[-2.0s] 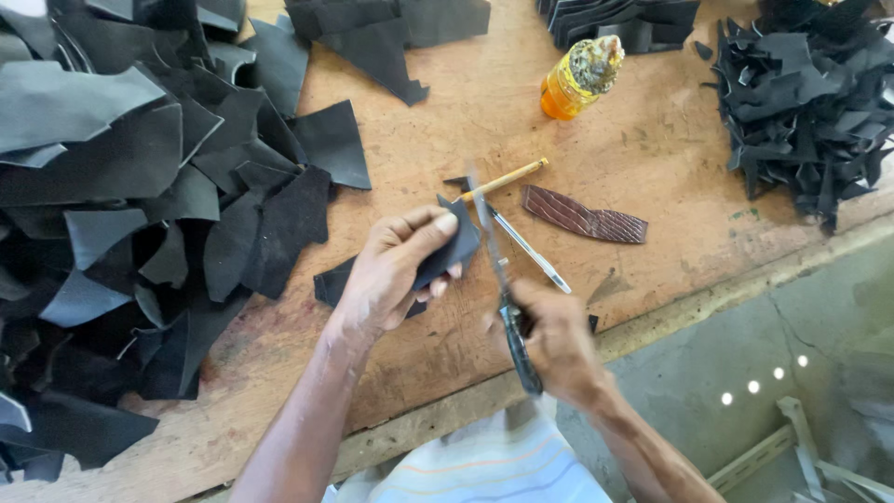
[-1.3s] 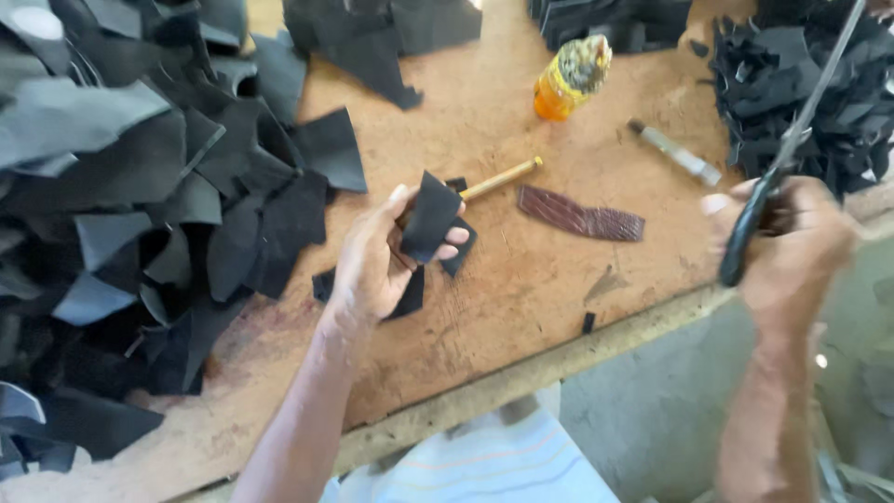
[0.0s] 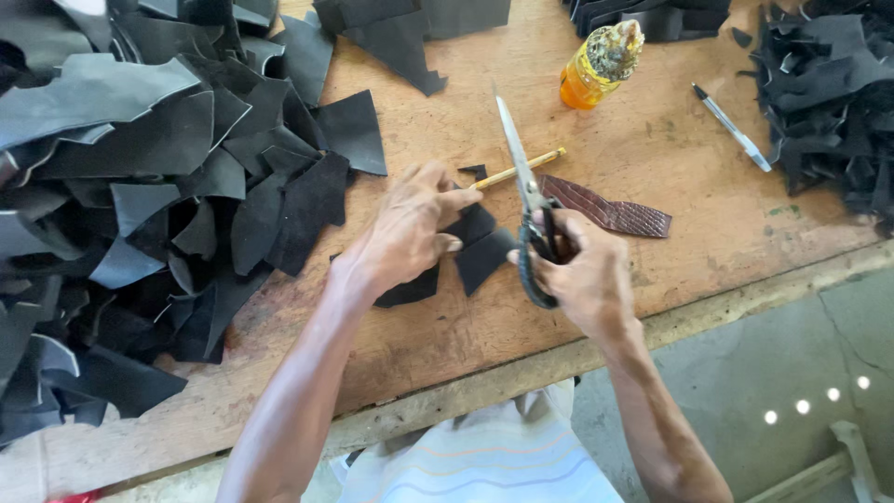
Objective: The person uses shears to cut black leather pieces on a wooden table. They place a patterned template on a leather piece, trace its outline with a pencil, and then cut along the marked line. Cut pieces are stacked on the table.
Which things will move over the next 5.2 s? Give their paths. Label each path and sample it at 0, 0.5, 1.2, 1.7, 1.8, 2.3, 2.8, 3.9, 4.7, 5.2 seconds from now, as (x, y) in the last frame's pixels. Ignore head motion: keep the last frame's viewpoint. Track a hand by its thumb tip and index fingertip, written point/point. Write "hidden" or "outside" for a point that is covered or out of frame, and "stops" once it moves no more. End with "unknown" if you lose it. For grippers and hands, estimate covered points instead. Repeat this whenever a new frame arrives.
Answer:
black-handled shears: (532, 203) (528, 216) (545, 228) (569, 253) (569, 248) (575, 247) (585, 240) (500, 310) (491, 299) (488, 298)
large irregular black leather piece: (400, 284) (400, 284) (385, 269) (389, 261) (391, 262) (397, 265) (389, 263) (437, 177) (429, 176) (429, 177)
pointed black leather offcut: (471, 224) (456, 158) stops
left hand: (458, 247)/(474, 198) (434, 228)/(425, 191) (393, 287)/(330, 252) (389, 270)/(342, 220) (390, 270)/(349, 220) (404, 284)/(356, 231) (396, 285)/(346, 235) (447, 226)/(439, 173) (436, 225)/(430, 185) (435, 222)/(429, 189)
right hand: (518, 252)/(537, 224) (522, 267)/(540, 228) (518, 263)/(532, 252) (551, 293)/(553, 277) (548, 288)/(558, 271) (559, 284)/(553, 274) (562, 292)/(555, 283) (482, 361)/(503, 354) (478, 347)/(492, 346) (479, 344)/(495, 350)

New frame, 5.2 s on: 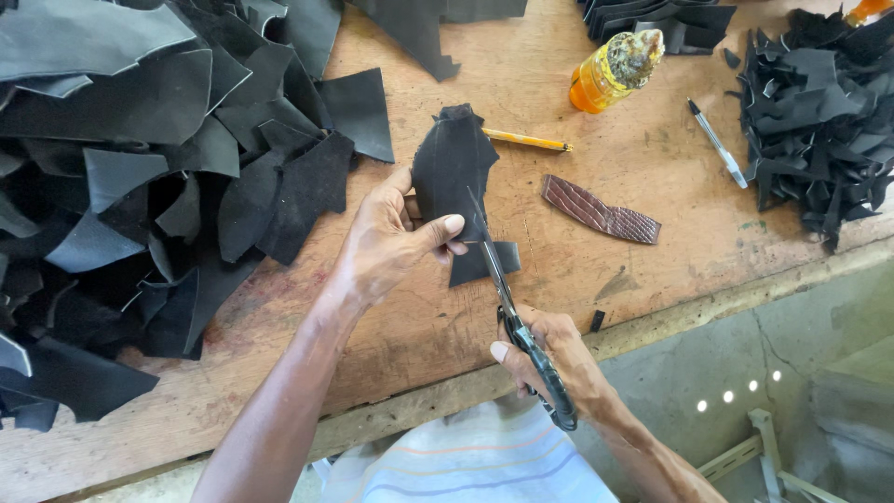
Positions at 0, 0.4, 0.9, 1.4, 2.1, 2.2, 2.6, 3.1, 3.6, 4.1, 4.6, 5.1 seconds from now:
black-handled shears: (506, 300) (506, 301) (508, 297) (512, 300) (513, 299) (512, 300) (510, 290) (501, 285) (500, 281) (505, 281) (518, 287) (512, 294)
large irregular black leather piece: (453, 170) (455, 172) (463, 177) (472, 185) (474, 185) (473, 185) (464, 180) (457, 175) (455, 175) (456, 174) (463, 180) (466, 196)
left hand: (461, 219)/(453, 183) (458, 219)/(457, 186) (468, 226)/(471, 197) (472, 228)/(474, 197) (475, 230)/(476, 190) (473, 230)/(473, 193) (468, 221)/(473, 216) (464, 217)/(470, 219) (463, 216)/(470, 221) (462, 215)/(469, 220) (466, 218)/(475, 222) (478, 217)/(455, 151)
right hand: (496, 347)/(510, 353) (498, 347)/(513, 356) (500, 345)/(517, 347) (501, 343)/(504, 332) (500, 343)/(513, 338) (502, 343)/(514, 338) (496, 333)/(497, 326) (483, 321)/(484, 321) (481, 319)/(486, 323) (486, 320)/(492, 324) (503, 326)/(516, 340) (499, 340)/(510, 350)

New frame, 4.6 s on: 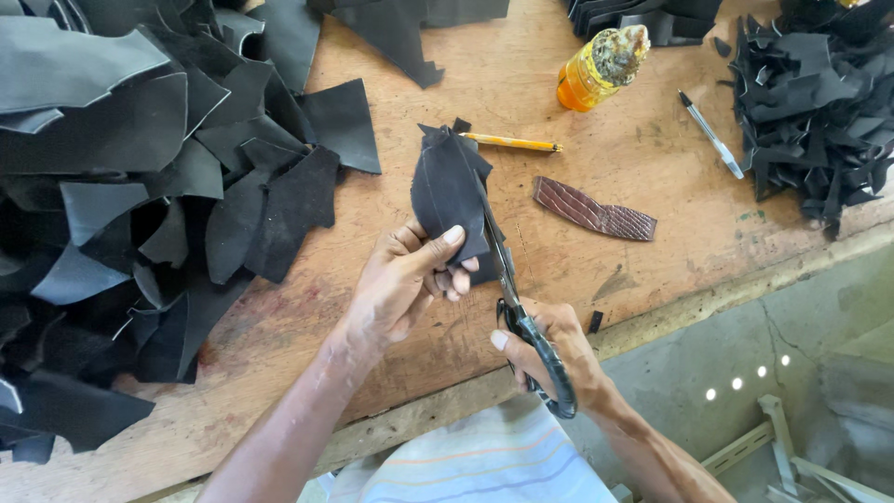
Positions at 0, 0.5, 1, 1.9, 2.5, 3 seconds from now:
large irregular black leather piece: (448, 191) (451, 208) (450, 214) (445, 214) (463, 225) (465, 229)
left hand: (453, 230)/(463, 233) (464, 230)/(438, 164) (466, 240)/(439, 156) (462, 241)/(434, 154) (477, 258)/(454, 170) (480, 263)/(458, 169)
right hand: (496, 337)/(510, 350) (493, 352)/(505, 361) (485, 343)/(496, 347) (485, 332)/(501, 342) (494, 325)/(501, 330) (493, 318)/(504, 332)

